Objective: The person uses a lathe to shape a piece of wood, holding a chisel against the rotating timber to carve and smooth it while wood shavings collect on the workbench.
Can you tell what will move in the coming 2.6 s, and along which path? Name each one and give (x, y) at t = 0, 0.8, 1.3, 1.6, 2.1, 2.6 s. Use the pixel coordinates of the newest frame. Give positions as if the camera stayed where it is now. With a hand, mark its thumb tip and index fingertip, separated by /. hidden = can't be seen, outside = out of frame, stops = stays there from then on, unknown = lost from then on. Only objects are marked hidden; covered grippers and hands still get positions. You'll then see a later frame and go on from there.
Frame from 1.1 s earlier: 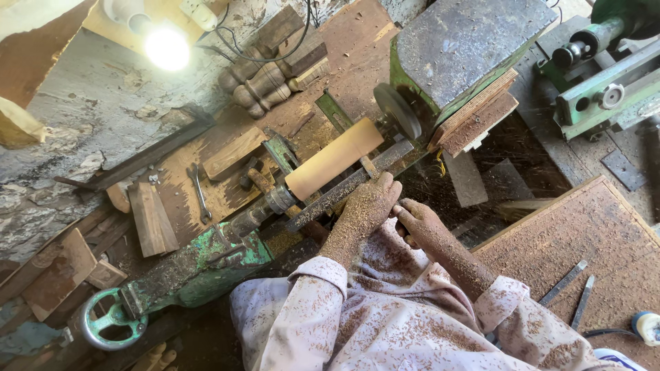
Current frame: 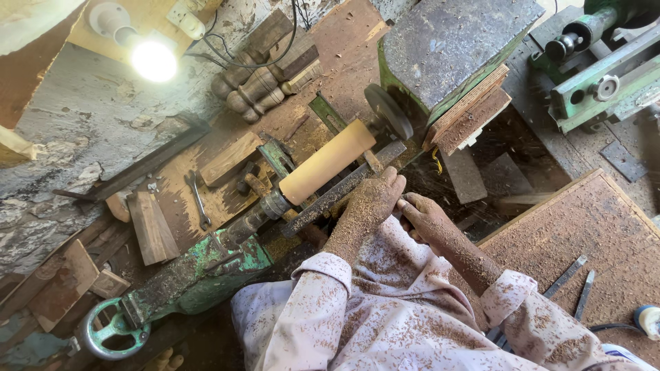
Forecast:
long flat woodturning chisel: (387, 185) (394, 180) (397, 180) (416, 205) (407, 221) (408, 219)
left hand: (394, 192)/(395, 184) (401, 188)/(405, 175) (404, 188)/(410, 173) (347, 157)/(330, 151) (344, 124)/(336, 153) (328, 130)/(322, 156)
right hand: (400, 200)/(399, 214) (407, 195)/(403, 208) (410, 195)/(406, 208) (428, 224)/(425, 237) (419, 235)/(417, 248) (419, 233)/(417, 245)

